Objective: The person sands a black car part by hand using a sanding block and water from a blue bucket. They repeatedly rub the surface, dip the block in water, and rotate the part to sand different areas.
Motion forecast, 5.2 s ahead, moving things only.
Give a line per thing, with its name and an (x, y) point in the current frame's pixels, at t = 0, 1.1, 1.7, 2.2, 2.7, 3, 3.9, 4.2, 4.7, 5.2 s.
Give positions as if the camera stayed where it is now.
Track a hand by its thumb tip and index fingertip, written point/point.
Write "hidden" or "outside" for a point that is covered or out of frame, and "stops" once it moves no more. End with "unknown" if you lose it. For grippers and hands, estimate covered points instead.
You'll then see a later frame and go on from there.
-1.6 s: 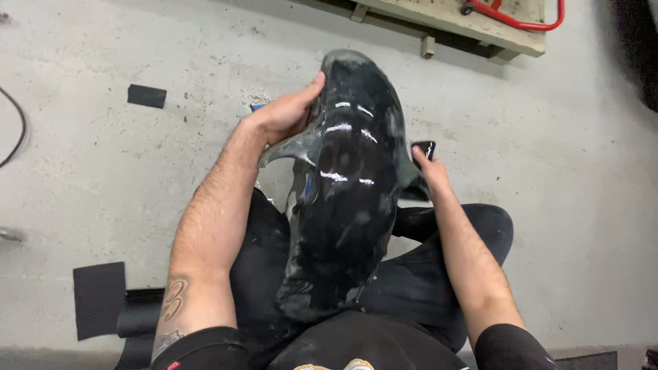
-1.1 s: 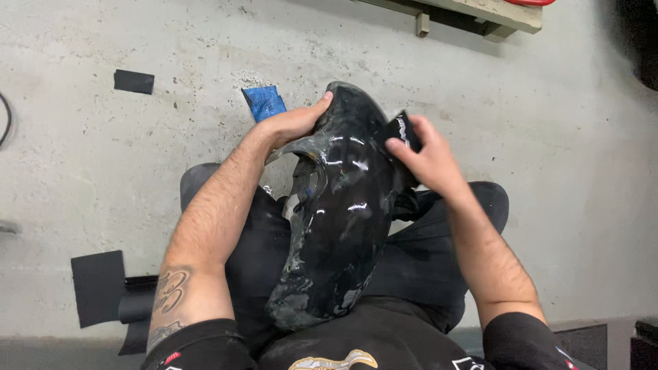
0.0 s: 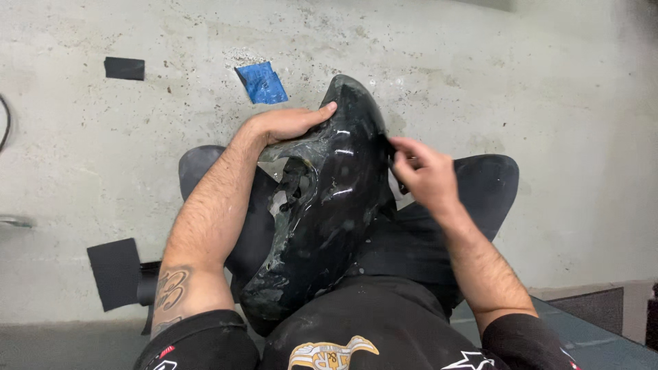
glossy black fender: (324, 200) (324, 201) (326, 203) (326, 209) (332, 207) (331, 207) (332, 207) (331, 205) (335, 204) (339, 202)
black sandpaper pad: (393, 159) (368, 176) (375, 180) (377, 178) (381, 186) (382, 184) (383, 179) (382, 184) (389, 169) (387, 173)
left hand: (341, 109)/(332, 136) (352, 113)/(341, 140) (363, 115)/(342, 145) (364, 116)/(332, 140) (372, 116)/(335, 139) (368, 113)/(334, 137) (372, 116)/(333, 138) (369, 114)/(334, 137) (374, 116)/(337, 139) (377, 110)/(342, 138)
right hand: (398, 159)/(393, 143) (358, 229)/(351, 183) (353, 243)/(361, 172) (348, 222)/(367, 159) (348, 245)/(370, 170) (348, 246)/(367, 169) (353, 234)/(368, 164) (349, 248)/(365, 172) (362, 207)/(376, 152) (387, 191)/(374, 181)

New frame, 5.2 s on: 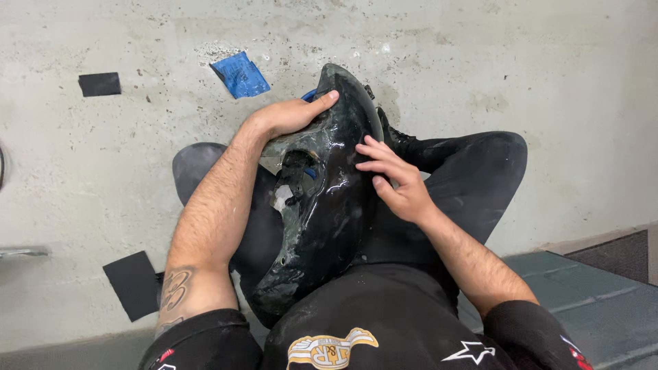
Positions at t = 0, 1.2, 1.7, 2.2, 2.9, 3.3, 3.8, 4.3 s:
black sandpaper pad: (370, 159) (376, 151) (382, 130) hidden hidden hidden (367, 162) (368, 160)
left hand: (346, 96)/(320, 128) (348, 101)/(319, 131) (352, 100)/(320, 131) (356, 103)/(322, 134) (352, 105)/(322, 133) (355, 107)/(325, 134) (345, 100)/(320, 133) (346, 102)/(319, 132)
right hand: (373, 179)/(358, 170) (354, 162)/(381, 127) (358, 146)/(391, 115) (354, 154)/(378, 121) (357, 150)/(385, 115) (357, 142)/(387, 107) (376, 190)/(370, 177) (351, 208)/(353, 148)

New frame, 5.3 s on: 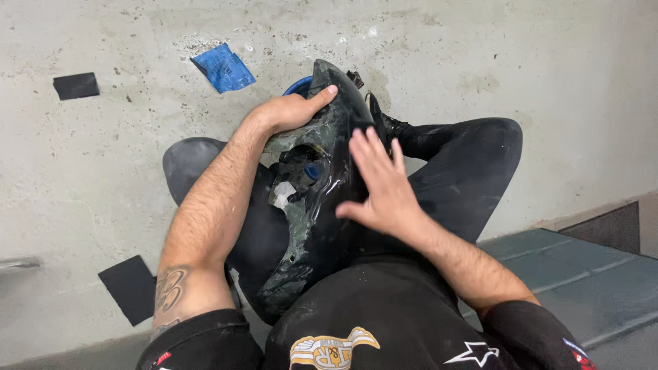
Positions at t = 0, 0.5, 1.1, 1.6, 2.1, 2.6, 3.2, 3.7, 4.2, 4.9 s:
left hand: (338, 90)/(310, 121) (337, 92)/(308, 121) (345, 102)/(306, 121) (344, 105)/(303, 118) (349, 106)/(307, 121) (350, 107)/(309, 123) (348, 103)/(308, 121) stops
right hand: (335, 226)/(350, 146) (334, 218)/(350, 138) (335, 243)/(346, 158) (329, 221)/(342, 142) (335, 216)/(350, 137) (337, 236)/(348, 156) (334, 210)/(349, 134) (338, 236)/(348, 152) (336, 234)/(347, 152) (337, 254)/(346, 161)

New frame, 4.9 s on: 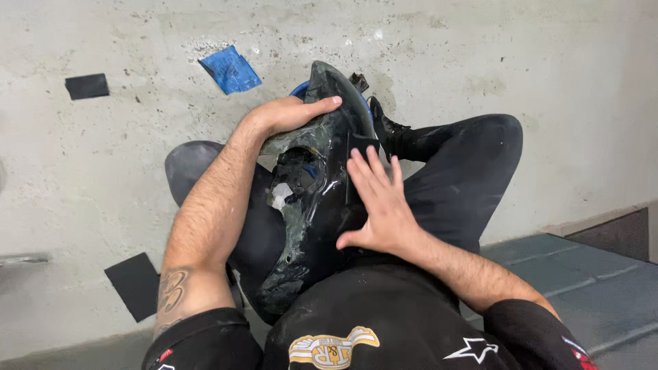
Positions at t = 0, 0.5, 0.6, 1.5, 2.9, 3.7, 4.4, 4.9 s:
black sandpaper pad: (363, 156) (366, 146) (367, 143) (363, 153) (362, 159) (365, 151) (361, 164) hidden
right hand: (339, 255)/(349, 163) (339, 225)/(351, 142) (340, 219)/(352, 136) (341, 240)/(350, 154) (335, 240)/(347, 154) (333, 233)/(348, 146) (336, 249)/(346, 158) (336, 220)/(350, 141)

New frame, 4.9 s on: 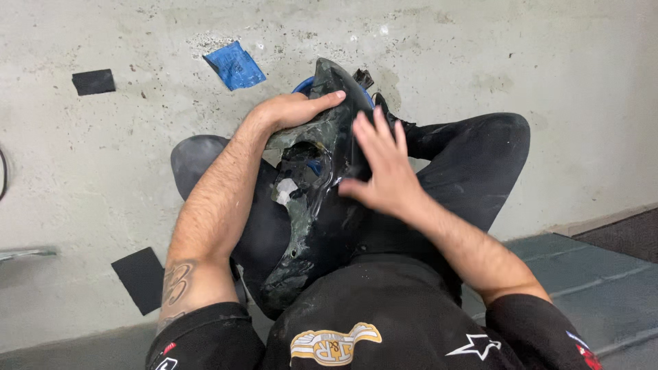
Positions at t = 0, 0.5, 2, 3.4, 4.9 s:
glossy black fender: (321, 190) (322, 186) (320, 185) (310, 188) (285, 163)
left hand: (355, 99)/(318, 120) (355, 95)/(316, 116) (352, 95)/(318, 116) (321, 97)/(299, 123) (284, 68)/(278, 106)
right hand: (338, 214)/(352, 134) (360, 274)/(342, 212) (350, 157)/(354, 106) (371, 80)/(365, 86) (346, 72)/(357, 92)

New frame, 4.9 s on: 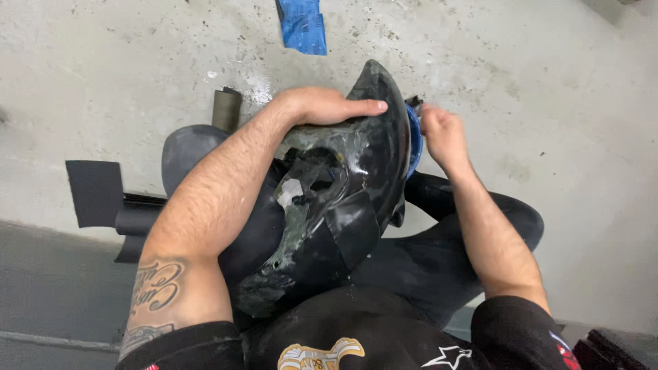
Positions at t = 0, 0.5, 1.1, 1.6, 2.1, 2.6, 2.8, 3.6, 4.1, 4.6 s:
glossy black fender: (331, 200) (332, 205) (336, 207) (343, 205) (348, 208) (346, 209) (349, 221) (358, 231) (358, 224) (363, 233)
black sandpaper pad: (353, 226) (353, 226) (353, 226) (353, 226) (359, 226) (366, 225) (374, 213) (412, 158) (442, 114) (446, 121)
left hand: (398, 118)/(348, 125) (396, 115)/(347, 121) (404, 118)/(354, 123) (411, 115)/(359, 124) (409, 110)/(365, 122) (400, 108)/(365, 124) (414, 130)/(372, 141) (419, 140)/(379, 150) (413, 133)/(382, 144) (425, 150)/(389, 161)
right hand: (420, 111)/(418, 135) (391, 232)/(372, 186) (397, 237)/(373, 191) (424, 180)/(420, 139) (390, 190)/(392, 140) (341, 275)/(355, 222) (398, 210)/(409, 156) (386, 265)/(398, 218) (431, 190)/(427, 139) (440, 192)/(447, 141)

